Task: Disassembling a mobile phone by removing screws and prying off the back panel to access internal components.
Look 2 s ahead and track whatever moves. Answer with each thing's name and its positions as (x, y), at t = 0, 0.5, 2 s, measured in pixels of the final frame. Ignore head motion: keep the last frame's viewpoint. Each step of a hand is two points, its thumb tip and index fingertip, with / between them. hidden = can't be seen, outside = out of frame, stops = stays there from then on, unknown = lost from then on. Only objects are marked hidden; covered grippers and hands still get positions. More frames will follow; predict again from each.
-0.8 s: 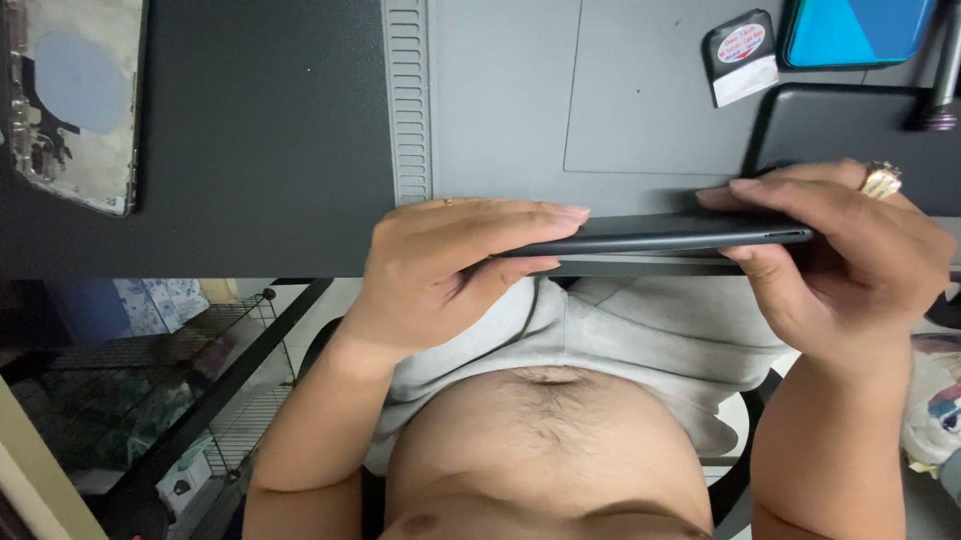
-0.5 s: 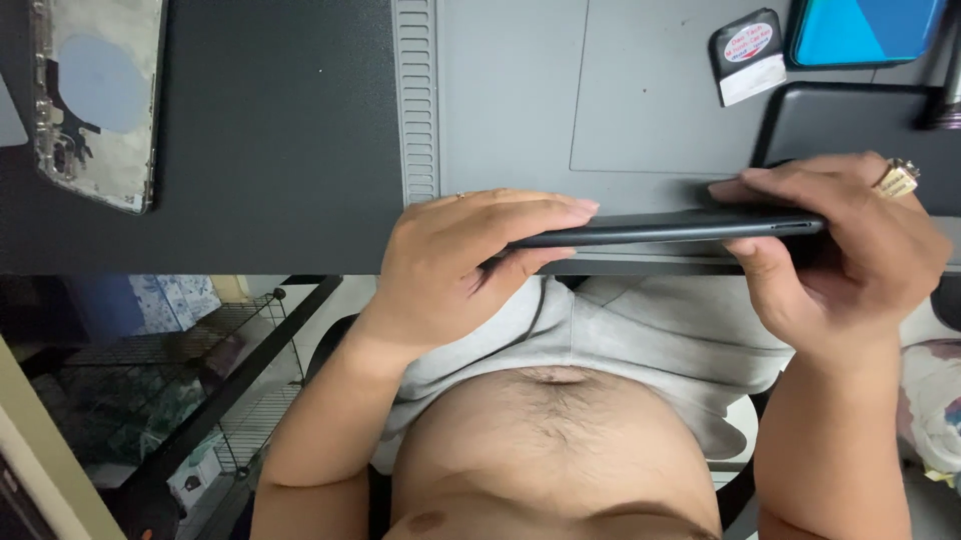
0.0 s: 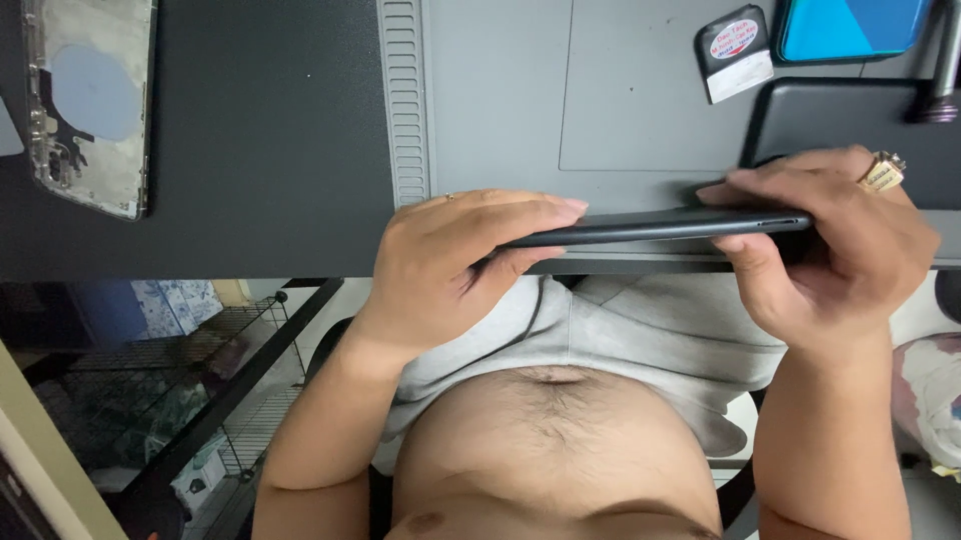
black smartphone: (640, 229) (640, 230) (644, 199)
left hand: (558, 236)/(571, 217) (555, 231)/(569, 217) (677, 256)/(614, 112)
right hand: (724, 220)/(740, 187) (727, 227)/(735, 178) (737, 217)/(743, 145)

